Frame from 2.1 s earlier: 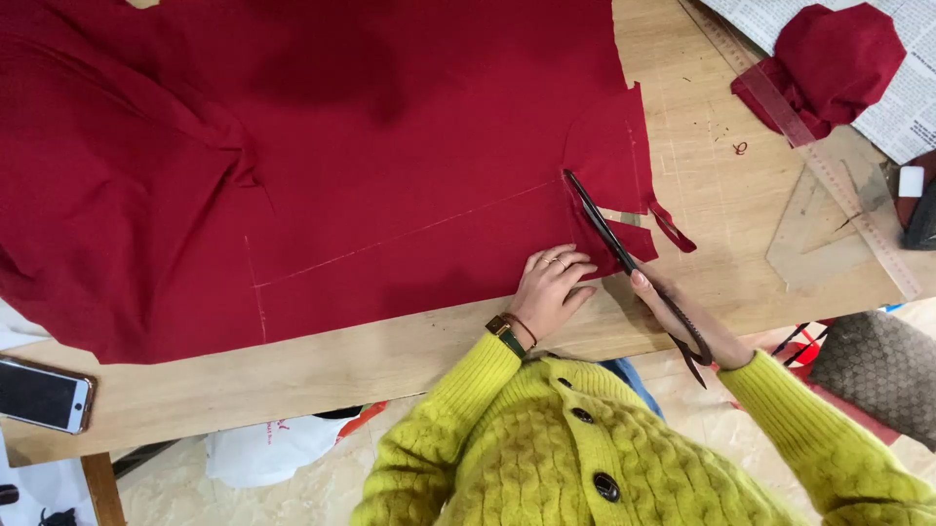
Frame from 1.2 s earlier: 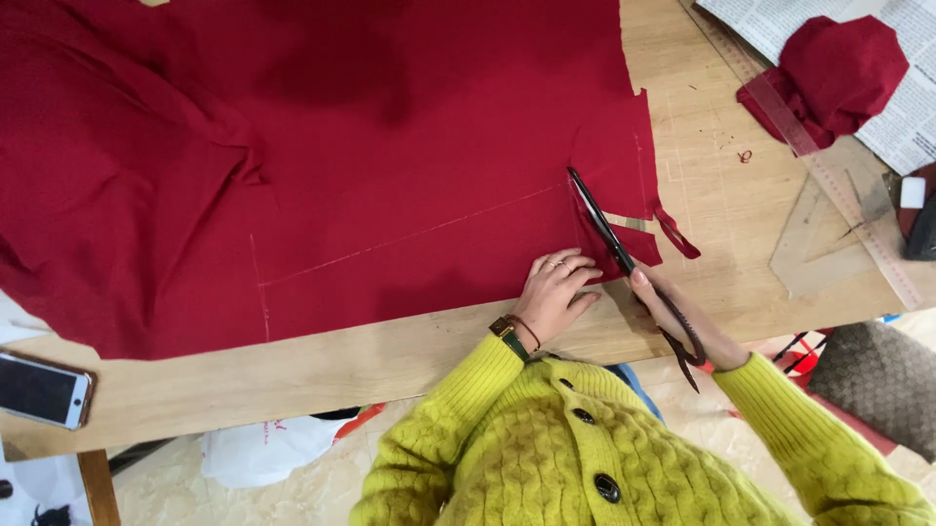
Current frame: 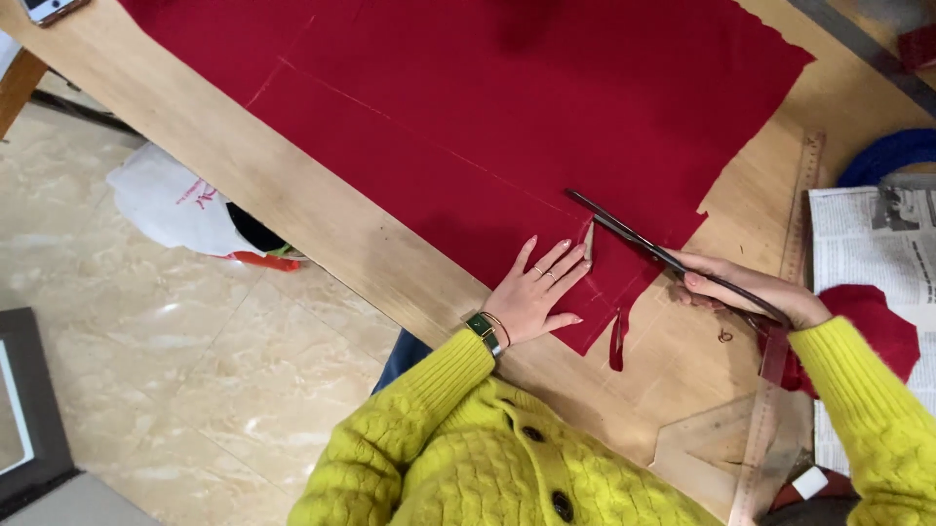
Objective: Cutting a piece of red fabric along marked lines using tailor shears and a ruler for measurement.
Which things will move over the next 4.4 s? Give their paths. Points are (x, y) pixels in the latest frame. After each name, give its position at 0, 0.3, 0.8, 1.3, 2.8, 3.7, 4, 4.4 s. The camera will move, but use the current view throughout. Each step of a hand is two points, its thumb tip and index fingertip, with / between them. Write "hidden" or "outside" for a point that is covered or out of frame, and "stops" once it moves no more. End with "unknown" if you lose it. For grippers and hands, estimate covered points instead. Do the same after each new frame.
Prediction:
black tailor shears: (665, 257) (660, 247) (656, 242) (622, 223) (556, 185) (511, 158) (472, 141) (456, 129)
left hand: (582, 319)/(590, 263) (581, 318)/(590, 262) (582, 318)/(590, 261) (582, 317)/(591, 260) (578, 317)/(588, 260) (577, 317)/(585, 259) (576, 318)/(583, 261) (509, 289)/(522, 244)
right hand: (682, 284)/(648, 253) (676, 274)/(648, 238) (672, 266)/(647, 236) (635, 247)/(610, 215) (554, 192)/(542, 176) (505, 168)/(505, 158) (466, 148)/(468, 143) (448, 137)/(452, 133)

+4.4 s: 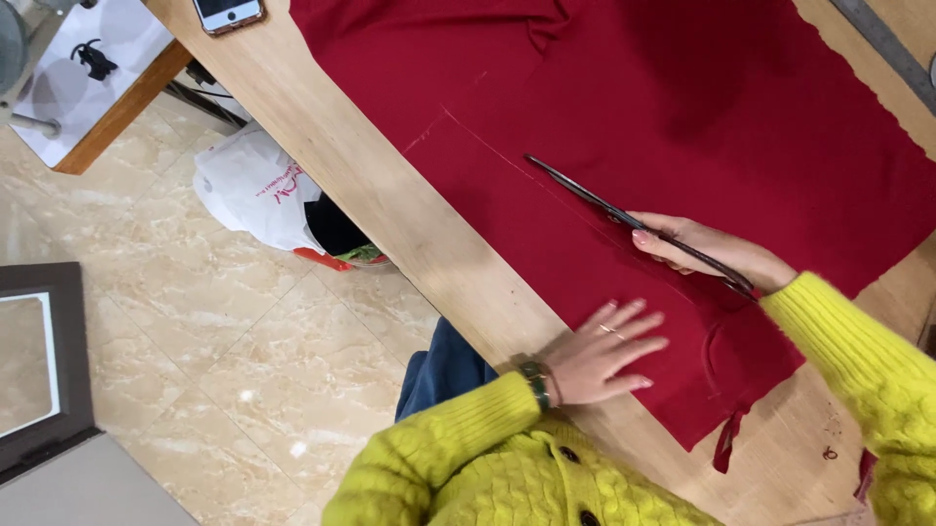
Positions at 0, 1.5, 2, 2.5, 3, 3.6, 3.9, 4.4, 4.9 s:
black tailor shears: (632, 222) (550, 167) (541, 169) (530, 172) (536, 286) (694, 451) (736, 432) (725, 433) (725, 433)
long clear plastic ruler: (873, 452) (873, 452) (873, 452) (873, 452) (873, 452) (873, 452) (873, 452) (852, 461) (880, 428)
left hand: (648, 384)/(668, 341) (484, 252)/(463, 206) (483, 251)/(463, 206) (483, 254)/(463, 207) (476, 262)/(459, 216) (480, 262)/(468, 218) (480, 259)/(466, 218) (472, 260)/(459, 221) (467, 257)/(463, 220)
right hand: (632, 235)/(616, 218) (540, 171)/(537, 170) (531, 172)/(530, 175) (519, 166)/(518, 178) (526, 309)/(535, 263) (655, 449)/(705, 449) (696, 449)/(752, 441) outside (797, 523)/outside

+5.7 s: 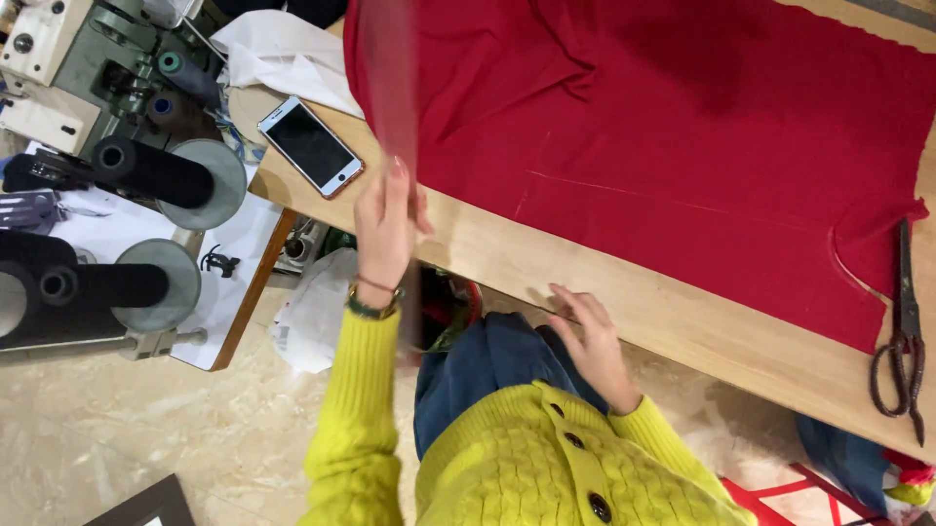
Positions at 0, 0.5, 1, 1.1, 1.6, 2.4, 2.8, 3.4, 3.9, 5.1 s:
black tailor shears: (905, 324) (905, 324) (905, 324) (905, 324) (905, 324) (905, 324) (905, 324) (913, 331) (552, 341) (459, 252)
long clear plastic ruler: (398, 146) (471, 267) (473, 274) (474, 273) (476, 260) (878, 199) outside hidden hidden hidden
left hand: (395, 164)/(420, 191) (449, 323)/(457, 294) (457, 330)/(461, 303) (459, 329)/(461, 303) (459, 321)/(460, 293) (672, 229)/(664, 188) (520, 244)/(493, 219) (475, 222)/(461, 198) (458, 224)/(470, 217) (460, 228)/(483, 200)
right hand: (549, 318)/(550, 287) (579, 283)/(582, 263) (574, 284)/(576, 268) (574, 284)/(576, 267) (572, 285)/(575, 267) (882, 327)/(872, 341) outside (883, 354)/(922, 338) (566, 353)/(543, 345) (452, 250)/(459, 250)

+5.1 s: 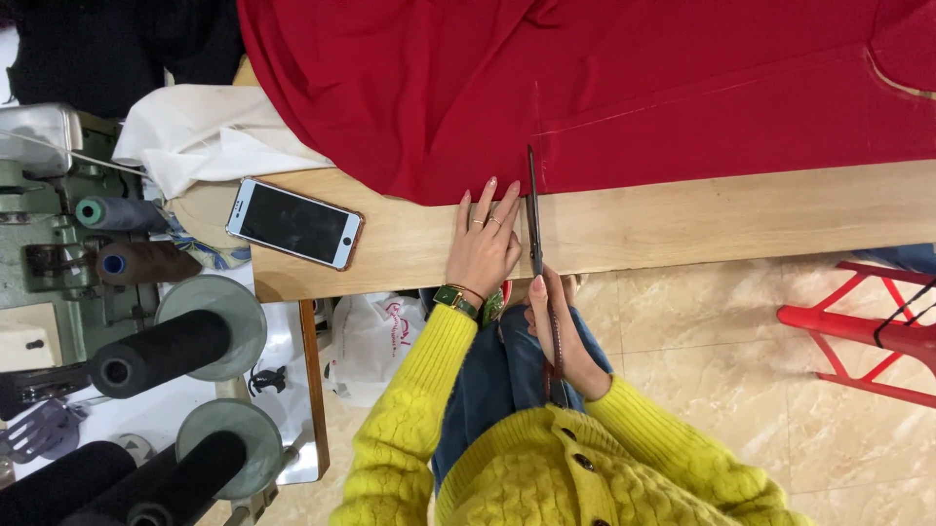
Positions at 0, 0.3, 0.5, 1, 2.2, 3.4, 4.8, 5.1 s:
black tailor shears: (538, 269) (539, 267) (539, 269) (537, 245) (548, 241) outside outside outside
long red fabric offcut panel: hidden hidden hidden hidden (757, 133) (757, 133) outside outside
red fabric scrap with thin tail: hidden hidden hidden hidden outside outside outside (932, 9)
small red fabric scrap: hidden hidden hidden hidden hidden hidden (805, 44) (699, 44)
left hand: (510, 234)/(521, 195) (511, 235)/(521, 196) (511, 235)/(520, 196) (511, 238)/(520, 197) (506, 234)/(512, 192) (602, 192)/(581, 169) (790, 51)/(781, 51) (673, 50)/(668, 44)
right hand: (537, 274)/(527, 262) (539, 271)/(524, 268) (536, 268)/(515, 268) (538, 242)/(520, 246) (556, 240)/(523, 245) outside outside (908, 7)/outside

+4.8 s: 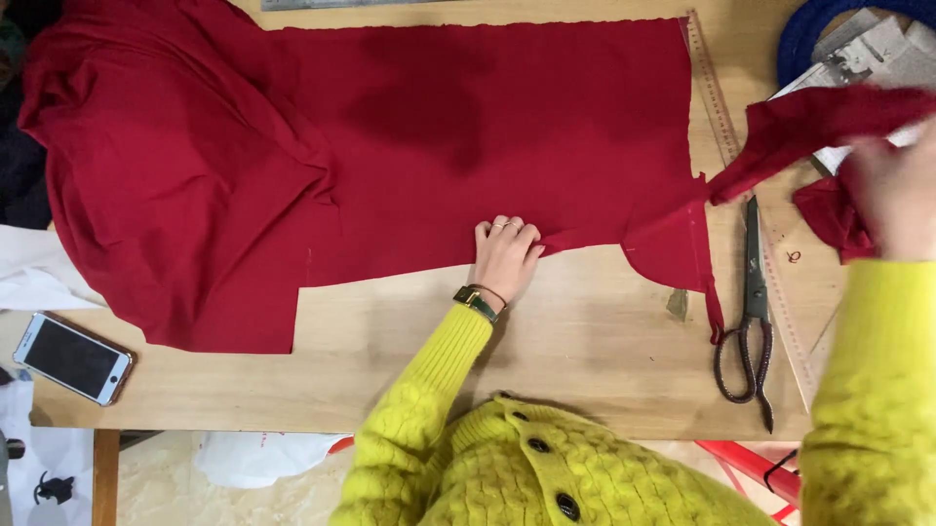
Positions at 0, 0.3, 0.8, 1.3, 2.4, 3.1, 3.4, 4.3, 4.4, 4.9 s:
large red fabric: (366, 168) (366, 168) (366, 168) (354, 161) (333, 177) (343, 193) stops
long red fabric offcut panel: (819, 124) (755, 139) (755, 139) (755, 139) (755, 139) (755, 139) (759, 135) (553, 315) (518, 324) (521, 317)
red fabric scrap with thin tail: (702, 226) (689, 215) (825, 251) (841, 253) stops
small red fabric scrap: (553, 241) (419, 248) (92, 381) hidden hidden hidden hidden hidden hidden hidden
left hand: (541, 245)/(533, 244) (393, 252)/(387, 247) (168, 339)/(96, 378) (268, 210)/(259, 216) (262, 301)/(207, 270) (305, 302)/(267, 272) (304, 312)/(267, 282) (494, 325)/(512, 309) (496, 312)/(495, 293) (513, 331)/(500, 323)
right hand: (854, 121)/(868, 90) (651, 218)/(663, 213) (845, 263)/(874, 278) (651, 265)/(670, 244) (667, 309)/(683, 304) (713, 245)/(721, 231) (720, 168)/(729, 136) (594, 257)/(593, 248) (552, 260)/(552, 241) (545, 357)/(554, 353)

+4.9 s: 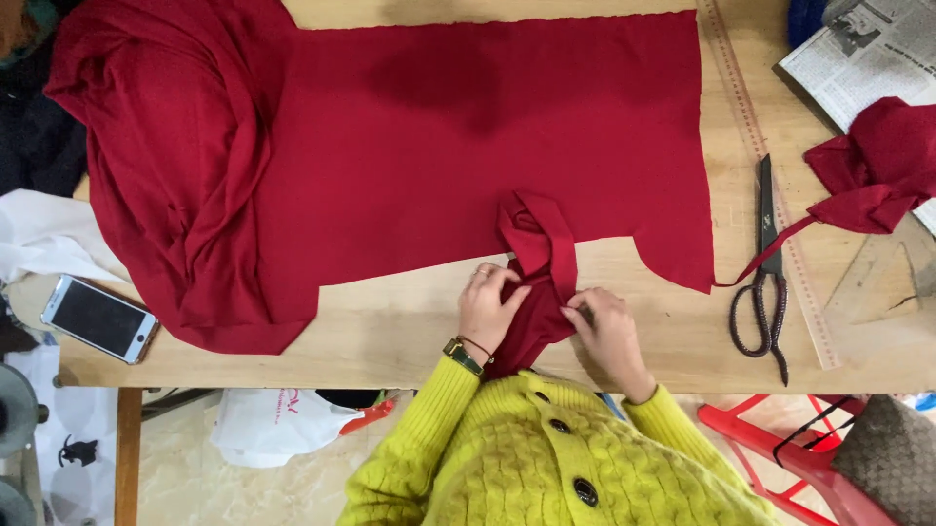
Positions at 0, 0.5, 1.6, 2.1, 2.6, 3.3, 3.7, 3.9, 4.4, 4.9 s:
long red fabric offcut panel: (537, 278) (614, 242) (645, 270) (678, 200) (583, 80) (528, 124) (526, 134) (581, 118) (633, 179) (620, 162)
left hand: (530, 288)/(517, 281) (551, 275)/(544, 267) (614, 234)/(624, 221) (462, 165)/(461, 160) (332, 123)/(345, 111) (347, 210)/(331, 208) (360, 191)/(347, 189) (495, 183)/(487, 173) (560, 219)/(571, 183) (377, 128)/(380, 121)
right hand: (562, 312)/(570, 308) (667, 227)/(696, 201) (760, 263)/(750, 261) (890, 116)/(873, 120) (833, 84)/(818, 91) (664, 195)/(664, 193) (632, 193)/(644, 177) (570, 183)/(567, 143) (679, 181)/(687, 156) (827, 92)/(857, 74)

